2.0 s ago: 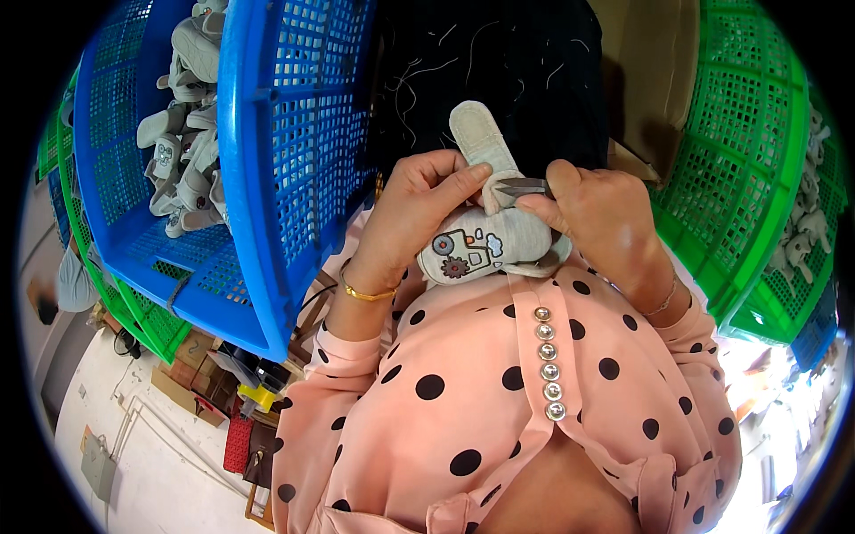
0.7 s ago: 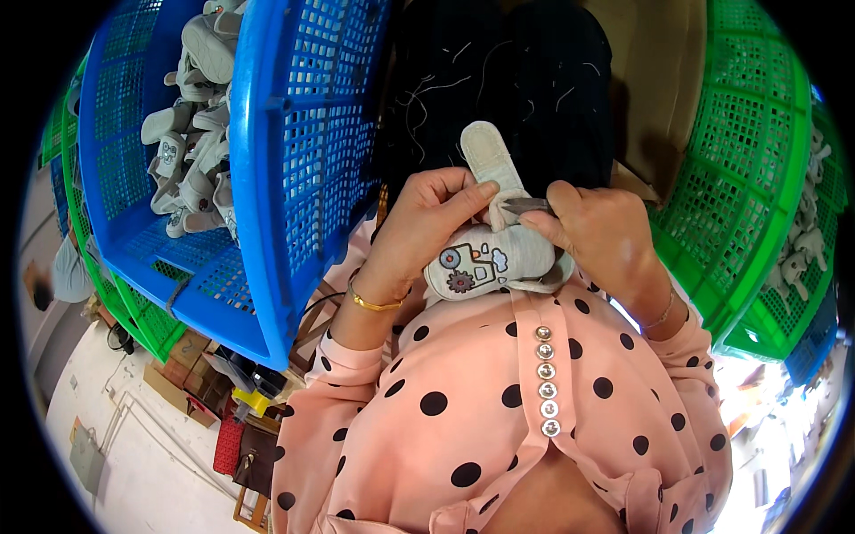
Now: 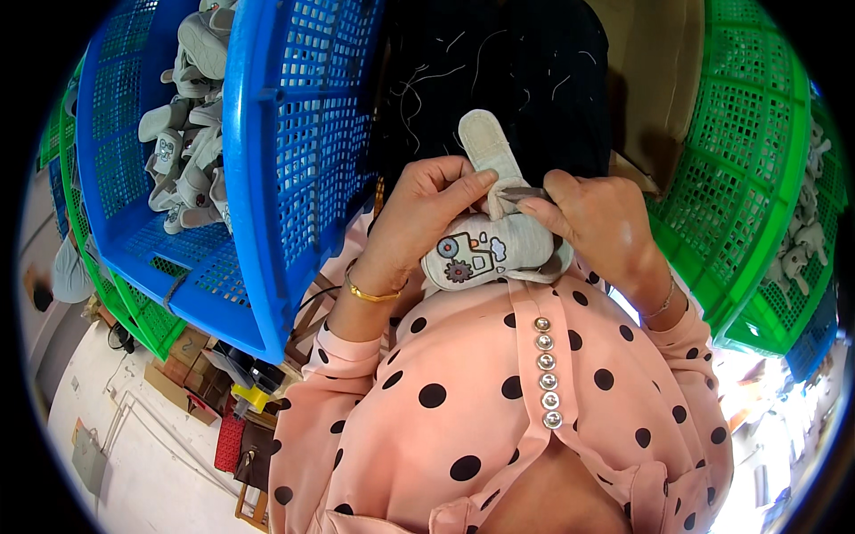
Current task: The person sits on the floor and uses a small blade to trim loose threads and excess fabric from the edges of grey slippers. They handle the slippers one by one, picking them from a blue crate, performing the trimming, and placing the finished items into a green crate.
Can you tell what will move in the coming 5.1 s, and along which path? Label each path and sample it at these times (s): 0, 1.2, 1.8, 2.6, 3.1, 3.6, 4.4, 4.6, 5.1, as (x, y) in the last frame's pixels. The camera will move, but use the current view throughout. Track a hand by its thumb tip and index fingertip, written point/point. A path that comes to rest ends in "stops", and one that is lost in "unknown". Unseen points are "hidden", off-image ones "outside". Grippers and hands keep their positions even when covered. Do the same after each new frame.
small grey slipper with cartoon print: (500, 243) (524, 238) (526, 243) (514, 236) (515, 244) (516, 244) (517, 244) stops
metal thread snips: (528, 195) (567, 167) (555, 173) (570, 182) (562, 165) (561, 166) (587, 133) (558, 135) (611, 140)
left hand: (491, 175)/(497, 196) (514, 204)/(507, 187) (508, 172)/(521, 151) (506, 140)/(511, 164) (500, 141)/(509, 174) (503, 143)/(509, 175) (509, 151)/(510, 183) (509, 159)/(511, 185) (527, 160)/(524, 191)
right hand: (522, 208)/(560, 205) (529, 171)/(528, 181) (527, 186)/(526, 185) (539, 187)/(547, 173) (555, 186)/(601, 177) (558, 184)/(603, 178) (564, 169)/(586, 159) (568, 150)/(585, 131) (571, 142)/(583, 140)

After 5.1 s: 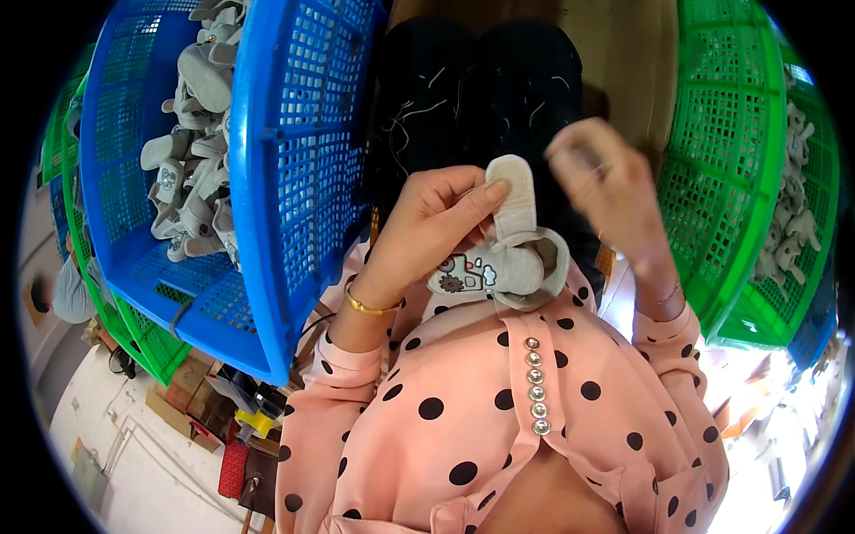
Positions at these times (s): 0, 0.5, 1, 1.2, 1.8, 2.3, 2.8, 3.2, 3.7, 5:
small grey slipper with cartoon print: (505, 262) (514, 238) (513, 227) (509, 225) (508, 226) (499, 221) (488, 199) (534, 175) (516, 180) (499, 163)
metal thread snips: (585, 160) (553, 164) (547, 159) (536, 157) (511, 163) (552, 143) (620, 146) (587, 200) (569, 189) (562, 167)
left hand: (505, 186)/(506, 215) (495, 179)/(498, 177) (494, 162)/(496, 169) (484, 154)/(488, 159) (473, 155)/(480, 159) (409, 142)/(399, 119) (448, 136)/(457, 139) (450, 176)/(459, 167) (491, 228)/(496, 185) (512, 231)/(516, 204)
right hand: (547, 166)/(560, 162) (524, 164)/(537, 173) (521, 158)/(543, 156) (519, 177)/(557, 162) (509, 175)/(547, 167) (519, 147)/(524, 159) (581, 148)/(597, 130) (545, 206)/(577, 190) (551, 197)/(562, 187) (550, 183)/(546, 159)

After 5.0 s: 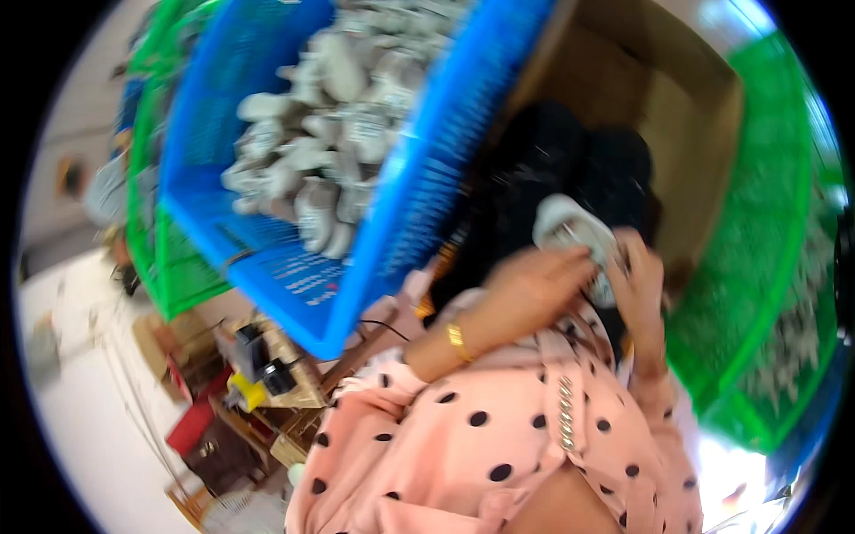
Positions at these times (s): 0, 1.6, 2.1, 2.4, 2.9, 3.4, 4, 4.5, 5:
small grey slipper with cartoon print: (577, 238) (550, 316) (549, 317) (550, 318) (551, 317) (550, 316) (552, 310) (548, 309) (545, 309)
metal thread snips: (620, 254) (573, 287) (569, 285) (571, 287) (590, 269) (598, 255) (606, 240) (583, 270) (573, 276)
left hand: (573, 291)/(584, 271) (544, 278)/(551, 281) (544, 278)/(550, 283) (544, 277)/(550, 282) (546, 281)/(553, 283) (543, 282)/(549, 283) (546, 275)/(550, 277) (542, 270)/(548, 273) (541, 269)/(548, 272)
right hand: (607, 264)/(610, 244) (566, 300)/(595, 296) (563, 295)/(589, 293) (564, 296)/(590, 297) (578, 280)/(586, 281) (578, 276)/(590, 261) (588, 250)/(591, 248) (567, 281)/(598, 268) (562, 286)/(594, 284)

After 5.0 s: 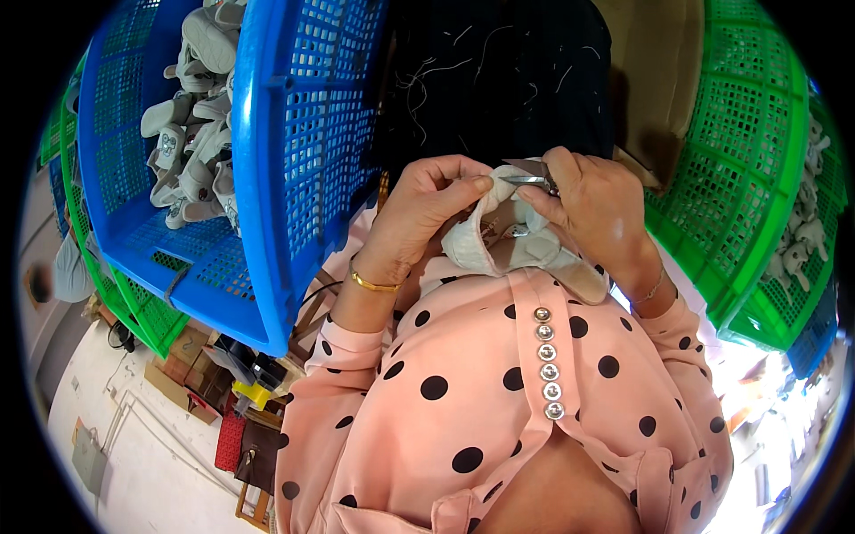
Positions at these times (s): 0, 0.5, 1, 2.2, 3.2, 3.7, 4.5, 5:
small grey slipper with cartoon print: (505, 227) (505, 227) (508, 228) (520, 226) (544, 140) (536, 159) (542, 152) (534, 149)
metal thread snips: (533, 176) (530, 178) (535, 177) (550, 168) (601, 174) (545, 190) (534, 177) (524, 171)
left hand: (486, 178)/(498, 178) (487, 183)/(500, 182) (486, 181)/(499, 180) (500, 190)/(503, 174) (508, 198)/(514, 174) (513, 192)/(529, 178) (509, 179)/(513, 165) (497, 167)/(497, 161)
right hand: (521, 192)/(563, 181) (514, 191)/(553, 181) (526, 197)/(564, 181) (527, 183)/(543, 183) (555, 192)/(558, 193) (538, 207)/(537, 192) (529, 198)/(534, 189) (522, 194)/(527, 187)

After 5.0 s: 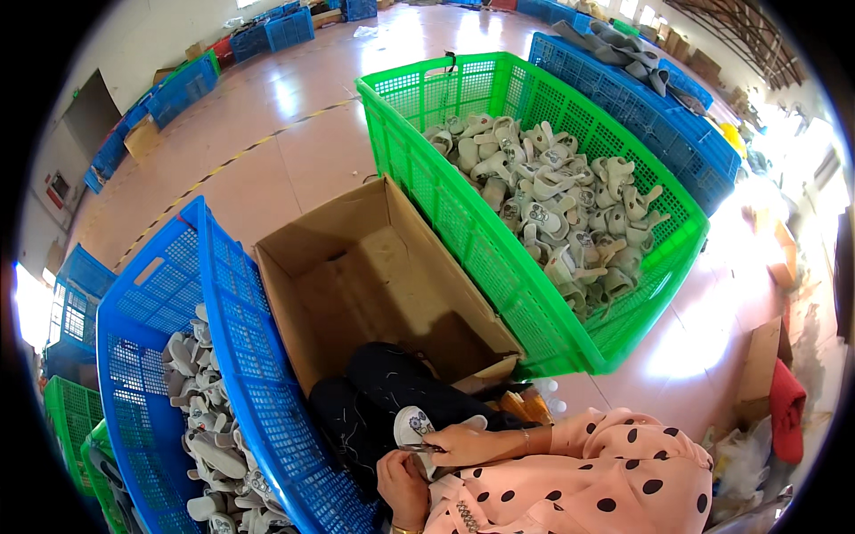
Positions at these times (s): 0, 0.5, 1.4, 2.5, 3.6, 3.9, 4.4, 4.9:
small grey slipper with cartoon print: (417, 435) (417, 438) (417, 438) (417, 440) (419, 441) (419, 440) (423, 446) (421, 411)
metal thread snips: (425, 447) (435, 446) (438, 437) (430, 431) (420, 443) (421, 446) (420, 409) (430, 375)
left hand: (409, 458)/(405, 456) (400, 460)/(401, 454) (412, 460)/(410, 448) (416, 456)/(411, 450) (408, 454)/(410, 455) (406, 455)/(408, 455) (386, 463)/(391, 464) (391, 458)/(388, 455)
right hand: (433, 458)/(436, 451) (435, 453)/(437, 447) (436, 450)/(446, 443) (430, 446)/(447, 428) (430, 446)/(438, 426) (429, 447)/(437, 430) (418, 429)/(419, 405) (429, 395)/(448, 379)

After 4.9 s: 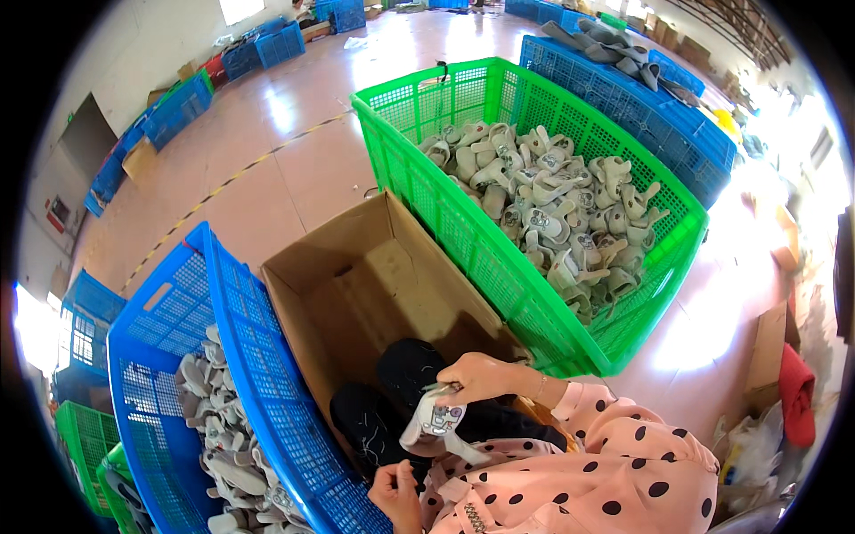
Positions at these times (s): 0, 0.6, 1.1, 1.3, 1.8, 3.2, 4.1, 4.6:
small grey slipper with cartoon print: (436, 422) (397, 407) (403, 414) (402, 418) (403, 420) (394, 342) (384, 342) (383, 330)
metal thread snips: (442, 387) (433, 413) (428, 420) (430, 420) (433, 417) (456, 345) (453, 338) (458, 325)
left hand: (408, 468)/(405, 465) (425, 420)/(401, 406) (423, 428)/(409, 409) (427, 430)/(415, 413) (425, 427)/(408, 416) (410, 371)/(413, 356) (410, 369)/(412, 356) (417, 368)/(418, 354)
right hand: (442, 407)/(460, 390) (440, 422)/(449, 405) (434, 432)/(439, 417) (437, 431)/(438, 415) (439, 429)/(445, 414) (437, 354)/(430, 358) (433, 346)/(424, 351) (436, 338)/(433, 347)

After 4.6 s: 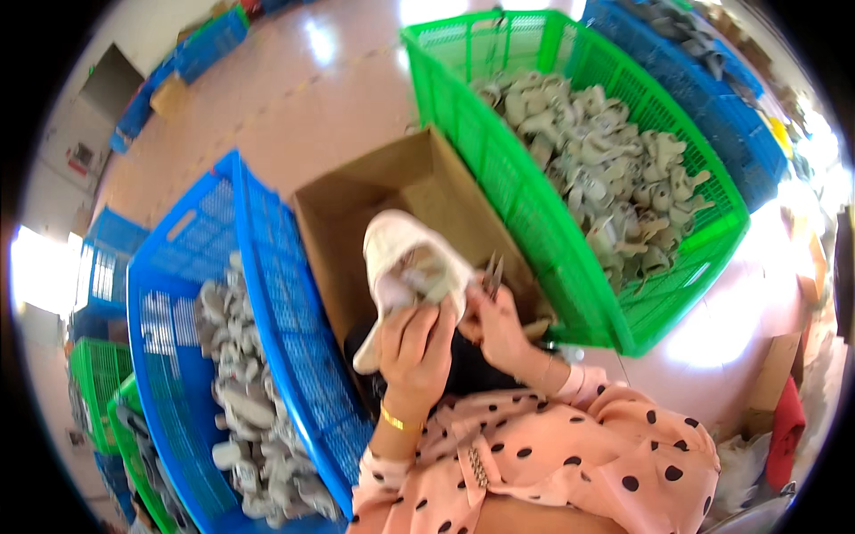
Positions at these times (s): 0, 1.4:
small grey slipper with cartoon print: (414, 274) (434, 387)
metal thread snips: (492, 278) (503, 370)
left hand: (445, 318)/(449, 304) (457, 416)/(456, 401)
right hand: (468, 288)/(463, 297) (500, 382)/(509, 371)

